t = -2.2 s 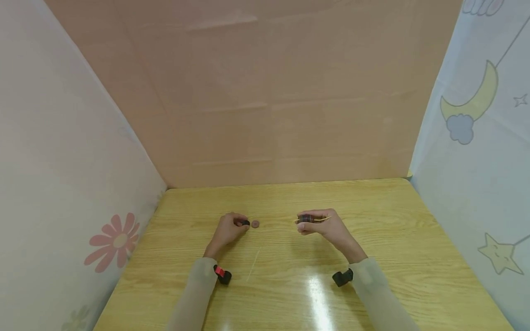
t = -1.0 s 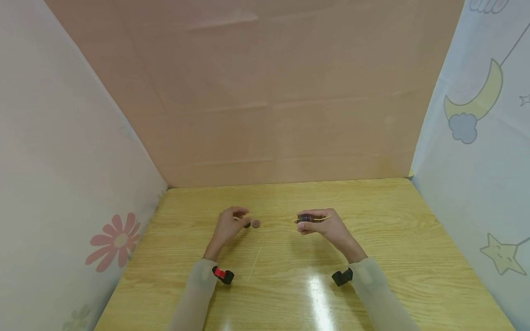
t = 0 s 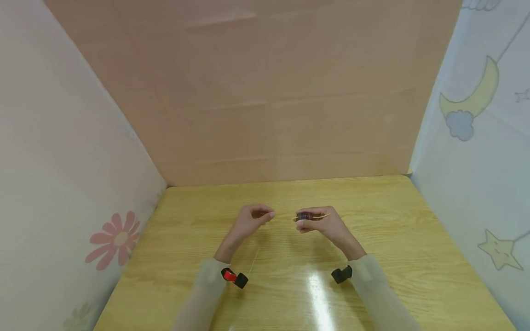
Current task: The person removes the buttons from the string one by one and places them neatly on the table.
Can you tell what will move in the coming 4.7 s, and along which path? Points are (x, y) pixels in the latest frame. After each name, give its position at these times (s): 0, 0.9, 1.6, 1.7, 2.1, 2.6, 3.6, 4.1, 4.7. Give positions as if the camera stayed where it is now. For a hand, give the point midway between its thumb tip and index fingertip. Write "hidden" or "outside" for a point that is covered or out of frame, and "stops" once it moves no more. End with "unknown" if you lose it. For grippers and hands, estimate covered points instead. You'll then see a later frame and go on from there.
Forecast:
brown button: hidden hidden hidden hidden hidden (295, 218) (288, 219) (283, 218) (277, 219)
left hand: (278, 216) (296, 218) (300, 220) (301, 220) (300, 221) (300, 220) (293, 219) (288, 219) (283, 222)

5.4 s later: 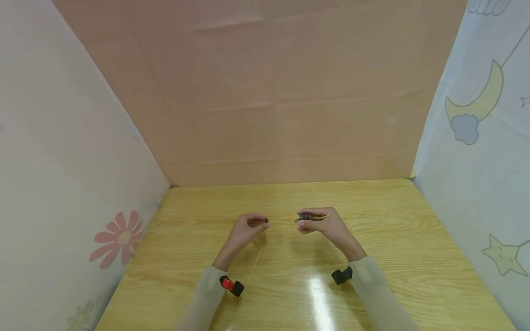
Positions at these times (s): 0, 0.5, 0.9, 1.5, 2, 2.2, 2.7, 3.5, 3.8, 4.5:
brown button: (267, 222) (258, 221) (248, 221) (239, 222) stops
left hand: (272, 225) (263, 224) (253, 224) (242, 225) (245, 225) (245, 225) (244, 225) (241, 216) (247, 214) (276, 213)

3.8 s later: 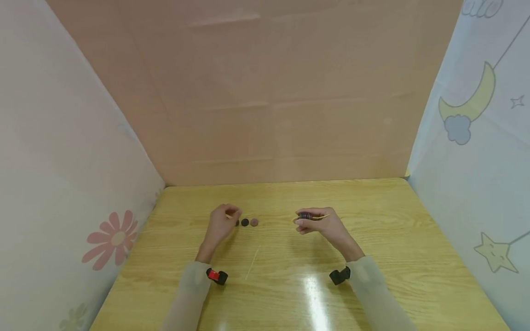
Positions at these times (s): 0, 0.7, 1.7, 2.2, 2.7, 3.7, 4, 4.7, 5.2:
brown button: hidden hidden hidden hidden (295, 219) (293, 221) (292, 220) (286, 220) (281, 220)
left hand: (244, 214) (273, 213) (301, 218) (302, 220) (301, 220) (297, 220) (295, 220) (292, 219) (286, 219)

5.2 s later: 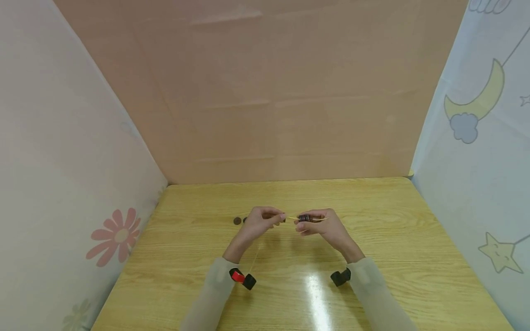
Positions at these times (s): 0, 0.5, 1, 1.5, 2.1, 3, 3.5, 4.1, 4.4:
brown button: (284, 219) (276, 219) (266, 219) (255, 218) (240, 216) (227, 218) stops
left hand: (289, 218) (281, 218) (271, 217) (259, 217) (243, 217) (230, 222) stops

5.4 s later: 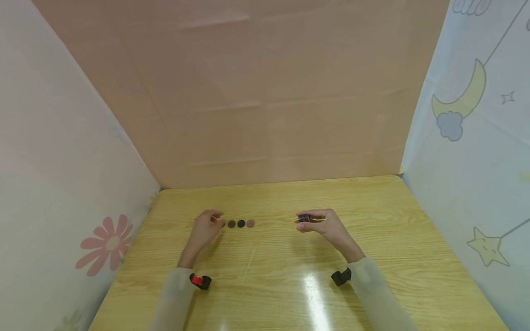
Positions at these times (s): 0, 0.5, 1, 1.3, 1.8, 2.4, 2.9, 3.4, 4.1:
yellow string with stacked buttons: (305, 218) (304, 218) (303, 219) (302, 219) (300, 220) (298, 222) stops
left hand: (226, 219) (249, 217) (268, 218) (278, 219) (293, 224) (296, 227) (293, 226) stops

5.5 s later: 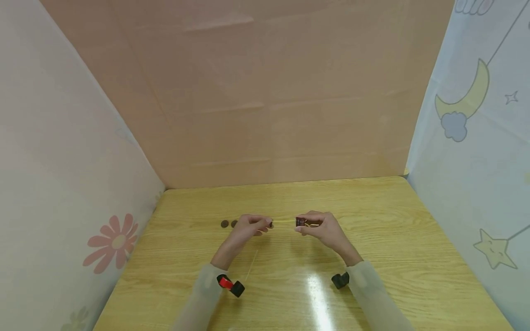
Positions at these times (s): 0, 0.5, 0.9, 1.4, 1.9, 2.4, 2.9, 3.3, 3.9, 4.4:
dark button: (272, 224) (264, 226) (251, 224) (234, 220) (221, 217) (215, 222) stops
left hand: (275, 224) (267, 226) (255, 224) (235, 222) (224, 220) (219, 224) (218, 224) (219, 226) (218, 225) (216, 220)

